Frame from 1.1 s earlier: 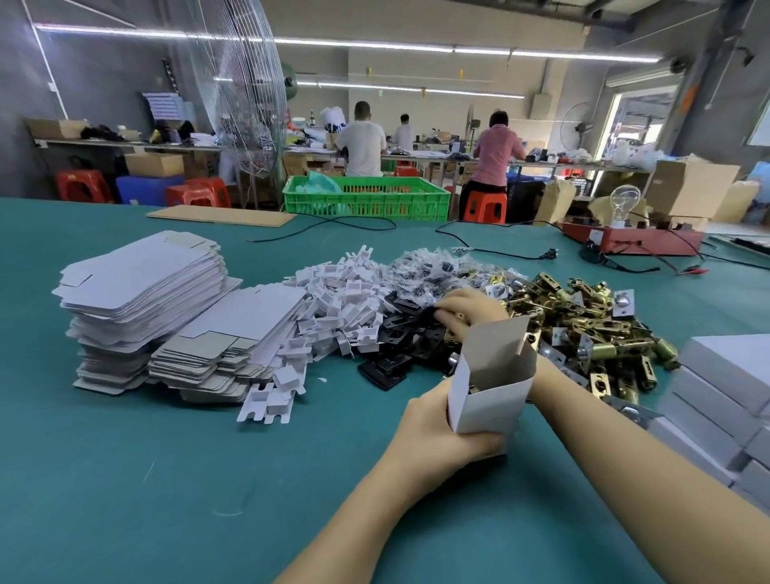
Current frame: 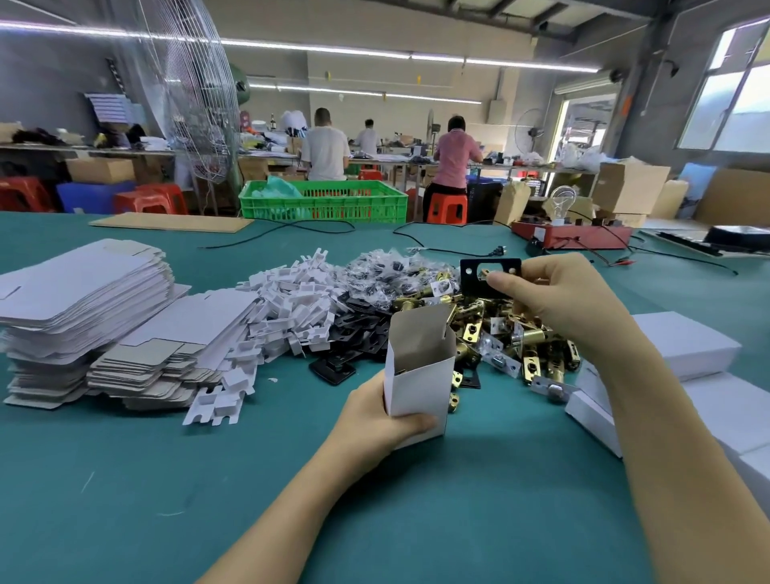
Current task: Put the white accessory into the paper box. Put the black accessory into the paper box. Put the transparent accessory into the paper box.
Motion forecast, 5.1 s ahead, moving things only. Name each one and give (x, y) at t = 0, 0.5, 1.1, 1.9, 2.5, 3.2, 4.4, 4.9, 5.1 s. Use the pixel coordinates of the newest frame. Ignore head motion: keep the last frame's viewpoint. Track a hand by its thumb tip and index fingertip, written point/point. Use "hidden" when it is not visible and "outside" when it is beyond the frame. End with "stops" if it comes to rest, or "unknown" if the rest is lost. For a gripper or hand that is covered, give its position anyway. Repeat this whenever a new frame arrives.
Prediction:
small white paper box: (420, 385) (418, 387) (421, 388) (419, 388) (397, 358) (394, 360) (409, 380) (408, 386) (415, 389)
black rectangular plate: (490, 277) (425, 341) (427, 349) hidden hidden hidden hidden hidden hidden
small transparent accessory bag: hidden hidden hidden hidden hidden (410, 276) (413, 344) (415, 347) (421, 353)
left hand: (432, 420)/(431, 387) (435, 422)/(439, 383) (437, 424)/(441, 379) (433, 424)/(434, 385) (414, 398)/(408, 361) (411, 397)/(407, 363) (430, 411)/(426, 377) (372, 345)/(408, 354) (396, 346)/(431, 352)
right hand: (485, 273)/(508, 302) (436, 320)/(436, 322) (439, 332)/(441, 337) (447, 319)/(448, 334) (427, 273)/(426, 264) (426, 265)/(424, 271) (424, 320)/(418, 314) (459, 334)/(421, 353) (451, 338)/(418, 343)

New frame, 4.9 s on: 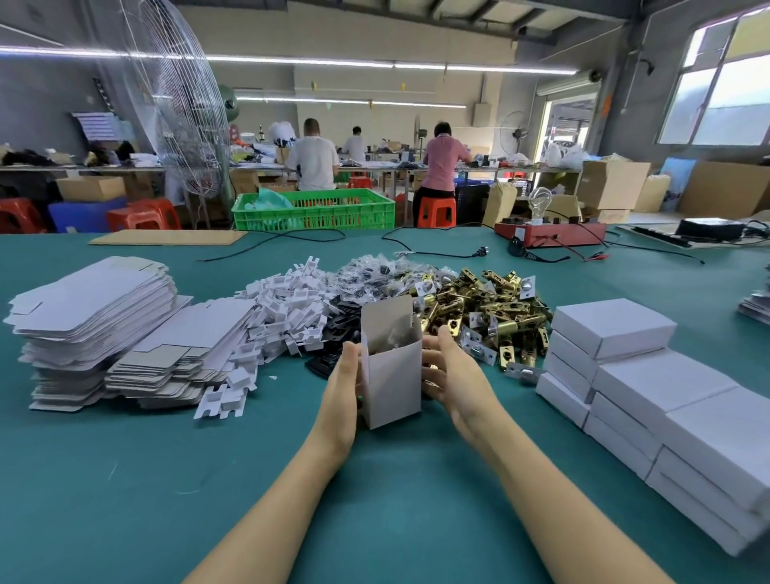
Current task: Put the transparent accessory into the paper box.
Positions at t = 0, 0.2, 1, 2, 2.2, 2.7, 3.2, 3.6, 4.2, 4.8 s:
small white paper box: (392, 373) (398, 375) (400, 378) (402, 381) (401, 381) (402, 382) (400, 383) (399, 384) (392, 382) (577, 325)
left hand: (358, 338)/(392, 346) (378, 337)/(409, 341) (374, 338)/(390, 321) (390, 339)/(394, 332) (382, 340)/(383, 323) (382, 347)/(397, 337) (385, 346)/(395, 342) (383, 349)/(396, 344) (382, 359)/(376, 374) (372, 345)/(396, 372)
right hand: (435, 326)/(403, 345) (428, 330)/(400, 336) (418, 337)/(416, 318) (429, 332)/(418, 341) (424, 335)/(409, 330) (422, 341)/(408, 341) (416, 346)/(406, 337) (416, 352)/(410, 346) (401, 354)/(411, 336) (539, 305)/(581, 278)

